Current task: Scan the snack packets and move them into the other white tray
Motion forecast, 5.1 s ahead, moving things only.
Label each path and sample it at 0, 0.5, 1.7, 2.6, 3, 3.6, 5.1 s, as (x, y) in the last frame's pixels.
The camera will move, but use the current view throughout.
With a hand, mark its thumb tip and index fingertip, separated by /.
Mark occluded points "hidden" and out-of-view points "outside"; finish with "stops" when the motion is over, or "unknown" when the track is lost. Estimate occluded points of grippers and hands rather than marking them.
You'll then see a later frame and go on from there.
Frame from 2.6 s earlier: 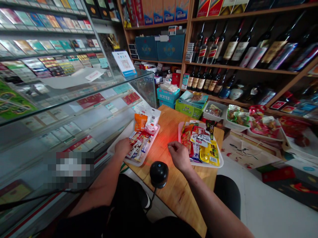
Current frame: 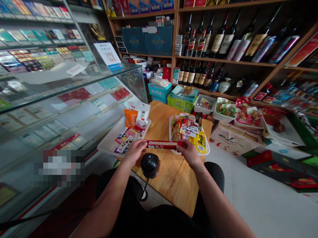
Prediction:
long red snack packet: (164, 145) (173, 135) (198, 128) (201, 131) stops
white snack stick packet: (125, 144) (125, 144) (125, 144) (125, 144) (125, 144) (130, 139) (149, 148)
left hand: (148, 143)/(149, 142) (161, 128)/(158, 126) (201, 142)/(201, 134) (156, 140)/(156, 134) (126, 144)/(126, 143) (126, 142)/(128, 140) (139, 143)/(140, 145)
right hand: (177, 146)/(178, 142) (188, 141)/(189, 141) (202, 137)/(204, 134) (185, 136)/(185, 132) (158, 143)/(156, 141) (152, 145)/(150, 145) (160, 150)/(158, 151)

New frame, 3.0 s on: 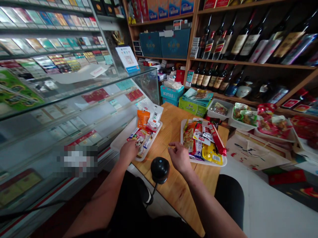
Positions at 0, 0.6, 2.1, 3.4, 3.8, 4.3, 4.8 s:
white snack stick packet: (139, 141) (142, 140) (160, 152) (186, 142) (185, 146) stops
left hand: (138, 146)/(138, 144) (138, 143)/(140, 142) (151, 146)/(152, 148) (187, 138)/(188, 132) (186, 146)/(188, 143) (161, 147)/(162, 145) (145, 147)/(145, 146)
right hand: (171, 148)/(169, 145) (166, 150)/(163, 150) (172, 156)/(169, 156) (192, 157)/(191, 156) (191, 158)/(190, 157) (183, 156)/(180, 155) (174, 152)/(172, 152)

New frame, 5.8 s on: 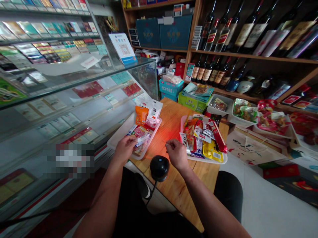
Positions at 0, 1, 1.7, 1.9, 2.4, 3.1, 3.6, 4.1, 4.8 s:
blue and white snack stick packet: (142, 140) (157, 146) (159, 147) (160, 145) (180, 137) (199, 135) stops
left hand: (138, 140)/(136, 141) (148, 144)/(146, 143) (150, 144)/(150, 144) (152, 141)/(151, 140) (176, 137)/(173, 129) (211, 153)/(213, 145) (193, 150)/(193, 143) (143, 138)/(144, 136) (139, 148)/(138, 142)
right hand: (168, 144)/(166, 145) (173, 149)/(172, 154) (173, 151)/(171, 155) (175, 150)/(175, 154) (193, 148)/(193, 150) (211, 148)/(209, 146) (199, 146)/(197, 145) (168, 138)/(167, 138) (145, 134)/(143, 132)

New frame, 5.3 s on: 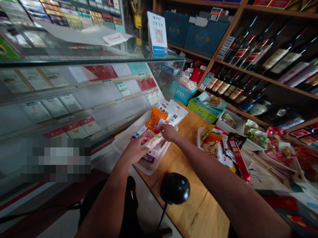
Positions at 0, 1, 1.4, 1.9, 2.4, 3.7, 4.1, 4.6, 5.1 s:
clear packet with yellow snack stick: (154, 141) (181, 155) (193, 164) (201, 174) (198, 177) (254, 183) (249, 171) (253, 177) (253, 177)
left hand: (149, 149)/(150, 141) (163, 151)/(164, 147) (175, 160)/(173, 159) (182, 168)/(181, 170) (180, 169)/(182, 169) (247, 166)/(247, 161) (256, 169)/(256, 159) (158, 158)/(156, 154) (147, 160)/(148, 149)
right hand: (164, 133)/(159, 131) (204, 161)/(199, 155) (212, 170)/(207, 171) (221, 178)/(218, 179) (217, 179)/(214, 179) (244, 193)/(243, 194) (247, 189)/(244, 182) (245, 185)/(240, 179) (231, 186)/(226, 180)

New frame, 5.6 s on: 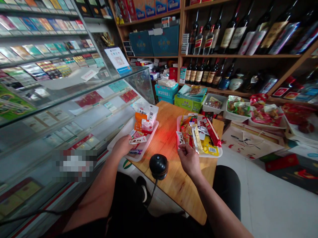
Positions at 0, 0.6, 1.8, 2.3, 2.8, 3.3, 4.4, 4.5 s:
white snack stick packet: (138, 140) (157, 148) (166, 149) (167, 147) (180, 141) (206, 141) (200, 139) (200, 139)
left hand: (135, 145)/(133, 142) (152, 152)/(152, 147) (156, 146)/(157, 147) (157, 144)/(158, 144) (173, 136)/(173, 137) (210, 133)/(212, 132) (165, 133)/(165, 133) (156, 131)/(156, 130)
right hand: (180, 149)/(179, 148) (171, 150)/(168, 150) (178, 148)/(176, 149) (180, 147)/(178, 147) (196, 146)/(195, 147) (215, 151)/(214, 151) (202, 142)/(202, 141) (193, 139)/(192, 138)

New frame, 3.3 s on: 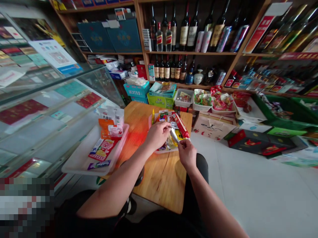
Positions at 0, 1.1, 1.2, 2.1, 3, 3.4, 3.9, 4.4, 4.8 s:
pink and white snack pouch: (115, 132) (115, 132) (115, 132) (114, 133) (108, 136) (113, 142) (111, 145) (120, 152) (121, 144)
left hand: (170, 128)/(173, 127) (127, 137)/(129, 137) (118, 137)/(119, 136) (103, 138)/(103, 133) (97, 139)/(98, 135) (93, 146)/(96, 144) (86, 156)/(87, 156) (108, 173)/(114, 171) (100, 158)/(100, 149)
right hand: (180, 144)/(180, 144) (166, 139)/(167, 138) (157, 138)/(158, 137) (112, 131)/(110, 127) (106, 131)/(101, 131) (117, 142)/(108, 144) (125, 144)/(122, 144) (122, 154)/(127, 156) (124, 150)/(126, 153)

